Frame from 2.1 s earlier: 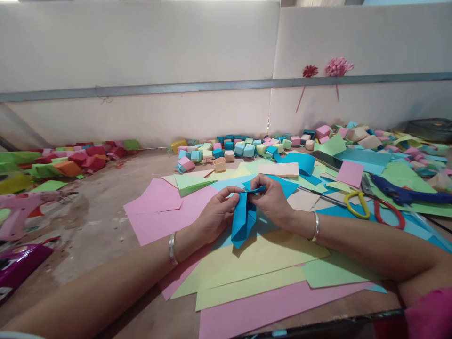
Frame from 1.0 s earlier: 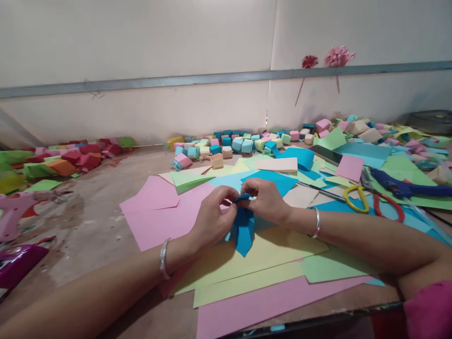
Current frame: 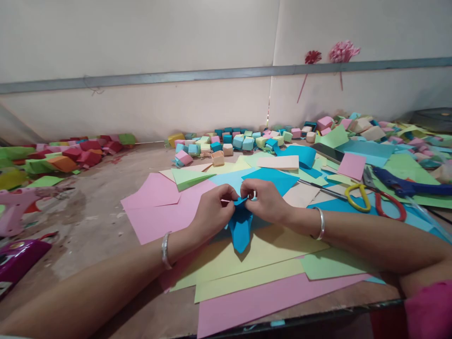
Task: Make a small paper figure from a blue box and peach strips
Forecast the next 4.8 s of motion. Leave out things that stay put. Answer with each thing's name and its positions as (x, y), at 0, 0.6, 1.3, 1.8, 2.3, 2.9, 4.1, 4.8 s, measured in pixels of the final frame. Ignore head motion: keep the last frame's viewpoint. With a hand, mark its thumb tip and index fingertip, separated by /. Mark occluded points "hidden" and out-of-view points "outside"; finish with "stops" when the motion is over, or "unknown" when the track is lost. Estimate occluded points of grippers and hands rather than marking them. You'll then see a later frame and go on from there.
blue folded paper box: (241, 224) (240, 228) (235, 228) (243, 230) (241, 233) (244, 232) (246, 234) (242, 236)
left hand: (231, 205)/(238, 203) (232, 206)/(239, 205) (235, 202)/(238, 199) (240, 204)/(247, 204) (235, 207)/(241, 203) (233, 209)/(243, 204) (232, 213)/(237, 200) (238, 215)/(247, 188)
right hand: (250, 203)/(245, 201) (250, 203)/(245, 206) (241, 207)/(239, 194) (247, 205)/(239, 186) (247, 207)/(237, 189) (251, 207)/(243, 200) (247, 209)/(244, 210) (246, 204)/(244, 209)

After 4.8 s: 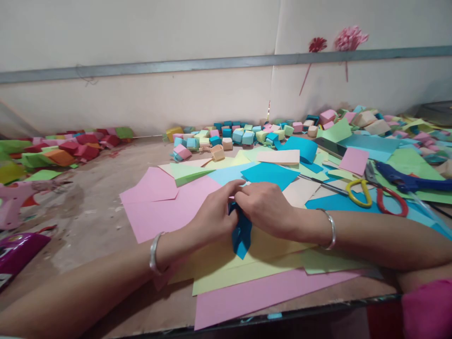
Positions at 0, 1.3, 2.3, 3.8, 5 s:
blue folded paper box: (241, 231) (231, 235) (228, 176) (237, 174) (243, 189)
left hand: (237, 210)/(246, 183) (239, 185)/(263, 201) (240, 189)/(234, 188) (238, 191)/(234, 182) (237, 182)/(235, 183)
right hand: (244, 199)/(242, 203) (242, 204)/(241, 208) (239, 188)/(237, 188) (242, 182)/(240, 179) (241, 185)/(238, 184)

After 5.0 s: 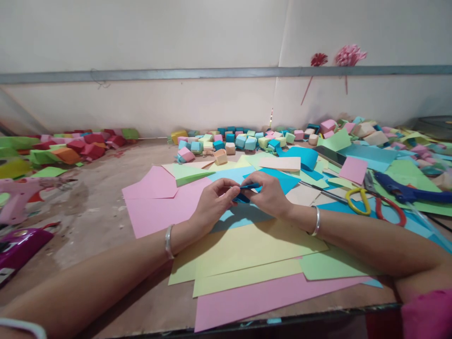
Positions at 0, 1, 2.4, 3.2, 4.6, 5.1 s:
blue folded paper box: (245, 193) (245, 191) (241, 190) (245, 197) (250, 205) (246, 204)
left hand: (240, 185)/(237, 187) (239, 183)/(243, 185) (236, 181)/(239, 184) (243, 186)/(246, 184) (249, 199)/(257, 194) (247, 194)/(251, 204)
right hand: (243, 189)/(241, 188) (243, 185)/(251, 187) (258, 185)/(248, 192) (257, 191)/(253, 193) (252, 201)/(248, 203) (252, 194)/(252, 200)

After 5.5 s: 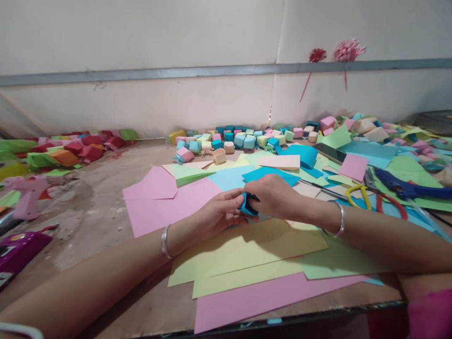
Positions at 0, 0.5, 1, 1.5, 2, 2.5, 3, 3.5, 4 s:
blue folded paper box: (248, 205) (245, 200) (237, 188) (234, 189) (238, 188) (241, 184) (244, 196) (240, 192) (240, 185)
left hand: (248, 198)/(255, 197) (245, 193)/(250, 190) (236, 182)/(246, 190) (230, 177)/(241, 190) (228, 177)/(242, 195) (231, 196)/(241, 189) (239, 203)/(236, 204) (232, 201)/(238, 194) (243, 209)/(243, 214)
right hand: (250, 197)/(252, 202) (252, 196)/(249, 198) (248, 167)/(243, 166) (241, 194)/(241, 195) (238, 197)/(230, 175) (241, 192)/(234, 177) (246, 203)/(232, 195) (248, 193)/(239, 195) (250, 187)/(239, 186)

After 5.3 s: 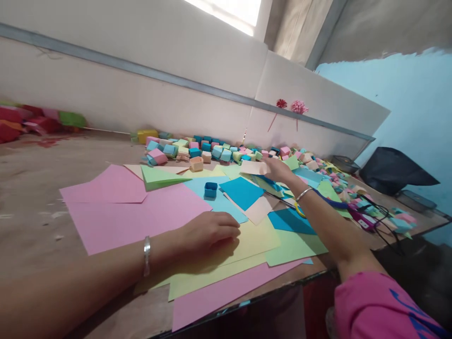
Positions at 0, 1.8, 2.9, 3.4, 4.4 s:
peach paper strip: (254, 168) (219, 178) (223, 186) (230, 206) (230, 212)
slim black pen: (278, 198) (278, 198) (271, 217) (265, 226) (267, 239)
right hand: (264, 175)/(260, 163) (300, 208)/(294, 201) (292, 223)/(286, 228) (287, 227)/(275, 226) (288, 238)/(278, 236)

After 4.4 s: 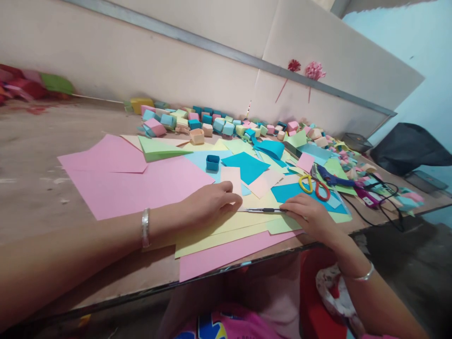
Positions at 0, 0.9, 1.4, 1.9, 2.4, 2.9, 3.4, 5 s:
slim black pen: (267, 210) (263, 215) (260, 215) (257, 217) (252, 217) (246, 217) (245, 217) hidden
left hand: (235, 205)/(231, 215) (235, 210)/(234, 214) (236, 211)/(234, 214) (235, 211)/(235, 214) (233, 209)/(237, 215) (236, 207)/(241, 213) (234, 205)/(238, 211) (218, 164)/(223, 163)
right hand: (288, 210)/(278, 208) (291, 223)/(276, 221) (284, 223)/(272, 221) (284, 227)/(270, 223) (278, 226)/(265, 223) (269, 226)/(258, 223) (271, 224)/(258, 222) (262, 264)/(256, 260)

